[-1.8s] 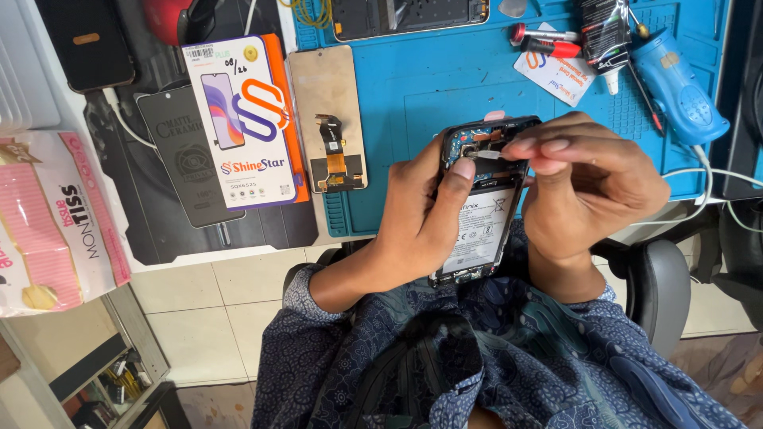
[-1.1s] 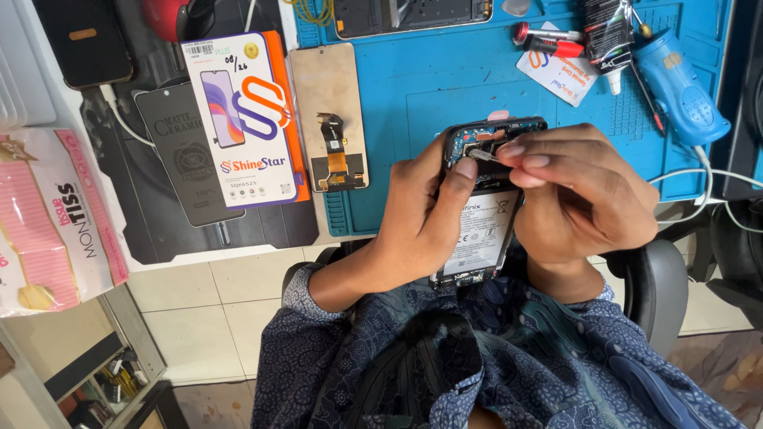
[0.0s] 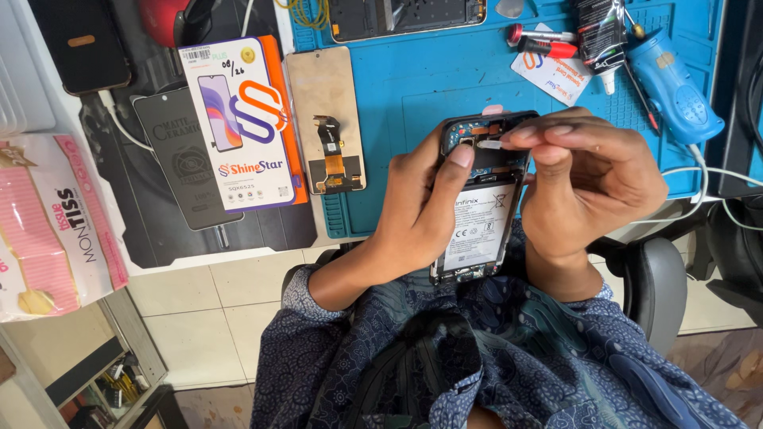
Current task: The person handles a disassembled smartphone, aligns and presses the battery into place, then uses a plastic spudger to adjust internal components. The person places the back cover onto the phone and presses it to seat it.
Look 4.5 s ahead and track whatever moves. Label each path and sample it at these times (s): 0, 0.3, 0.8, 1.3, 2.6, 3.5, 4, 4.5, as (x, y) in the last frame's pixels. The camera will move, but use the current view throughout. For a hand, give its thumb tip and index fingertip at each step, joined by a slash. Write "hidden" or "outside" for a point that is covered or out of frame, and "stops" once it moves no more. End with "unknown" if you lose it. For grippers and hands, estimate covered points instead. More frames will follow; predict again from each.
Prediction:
small translucent plastic spudger: (491, 144) (490, 145) (478, 148) (473, 150) (486, 153) (477, 150) (488, 150) (488, 144)
right hand: (545, 139)/(559, 131) (544, 139)/(558, 131) (530, 135)/(538, 134) (515, 143)/(529, 136) (534, 142)/(545, 137) (508, 140)/(529, 144) (531, 134)/(547, 136) (536, 133)/(546, 132)

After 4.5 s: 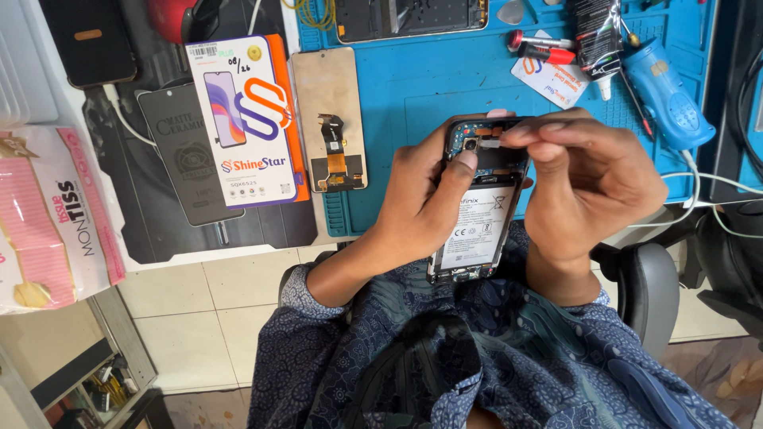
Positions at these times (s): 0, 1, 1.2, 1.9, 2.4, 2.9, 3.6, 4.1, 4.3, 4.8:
opened smartphone with exposed battery: (479, 200) (476, 200) (478, 200) (479, 201) (488, 208) (510, 208) (528, 212) (532, 215) stops
small translucent plastic spudger: (491, 143) (479, 148) (483, 148) (495, 153) (494, 156) (515, 159) (543, 169) (549, 173) (558, 172) (561, 176)
left hand: (468, 151)/(492, 117) (469, 153)/(487, 118) (471, 154)/(493, 117) (471, 154)/(497, 114) (474, 161)/(502, 122) (488, 163)/(515, 122) (509, 172)/(538, 133) (518, 173)/(538, 134) (523, 173)/(546, 137) (521, 174)/(547, 143)
right hand: (539, 132)/(549, 131) (516, 133)/(527, 127) (529, 134)/(539, 127) (543, 141)/(558, 133) (532, 146)/(546, 143) (556, 144)/(565, 139) (587, 156)/(601, 160) (593, 156)/(606, 159) (607, 160)/(615, 158) (622, 172)/(627, 165)

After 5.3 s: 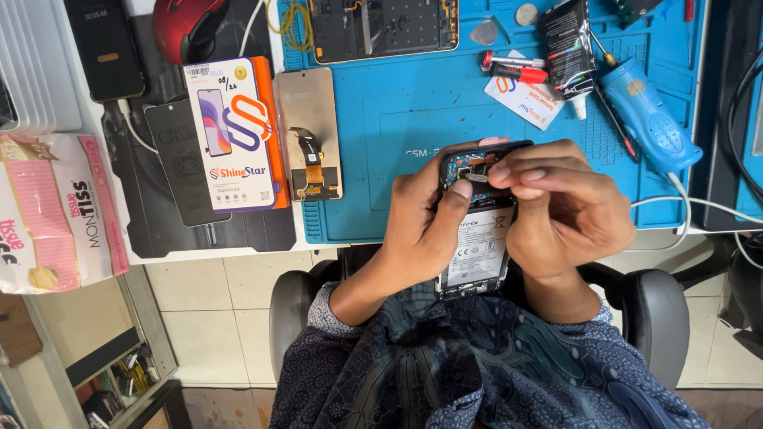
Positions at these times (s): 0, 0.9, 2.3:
opened smartphone with exposed battery: (478, 220) (486, 222) (484, 244)
small translucent plastic spudger: (479, 178) (505, 189) (532, 199)
left hand: (461, 180)/(488, 142) (473, 182)/(493, 146) (478, 193)/(506, 163)
right hand: (518, 168)/(531, 170) (553, 176)/(566, 167) (596, 182)/(600, 179)

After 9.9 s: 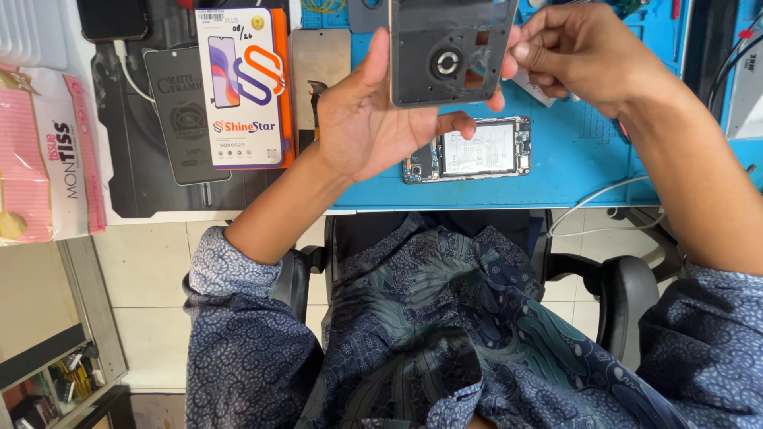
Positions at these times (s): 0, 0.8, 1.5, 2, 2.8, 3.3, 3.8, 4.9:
small translucent plastic spudger: hidden (559, 39) hidden hidden (513, 91) (511, 87) (516, 85) hidden
phone rear frame with camera plate: (453, 30) (448, 38) (469, 92) (475, 128) (474, 142) (474, 141) (478, 140) (475, 99)
left hand: (373, 37)/(484, 44) (381, 70)/(472, 58) (413, 76)/(405, 148) (432, 87)/(441, 145) (419, 189)/(429, 114) (418, 187)/(426, 115) (428, 186)/(405, 154) (426, 167)/(421, 80)
right hand: (520, 52)/(521, 56) (571, 58)/(569, 55) (532, 155)/(599, 47) (518, 162)/(528, 86) (512, 191)/(512, 108) (511, 189)/(510, 104) (516, 180)/(514, 104) (588, 101)/(603, 54)

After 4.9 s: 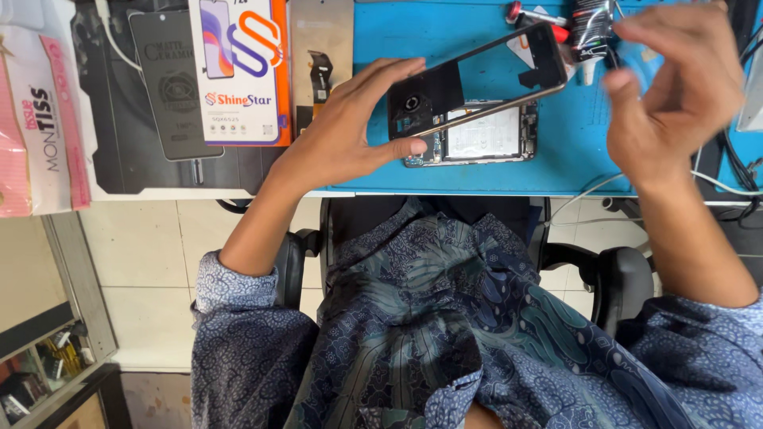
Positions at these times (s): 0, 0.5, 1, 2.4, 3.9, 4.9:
small translucent plastic spudger: hidden (478, 58) (468, 49) (517, 132) (471, 130) (496, 97)
phone rear frame with camera plate: (478, 81) (444, 67) (467, 79) (474, 120) stops
left hand: (423, 152)/(421, 58) (415, 169)/(427, 68) (424, 172)/(421, 54) (426, 169)/(435, 88) (432, 168)/(436, 75) (429, 169)/(443, 86)
right hand: (599, 87)/(619, 34) (435, 126)/(448, 92) (434, 122)/(439, 96) (522, 151)/(491, 135) (484, 154)/(452, 141) (494, 131)/(479, 112)

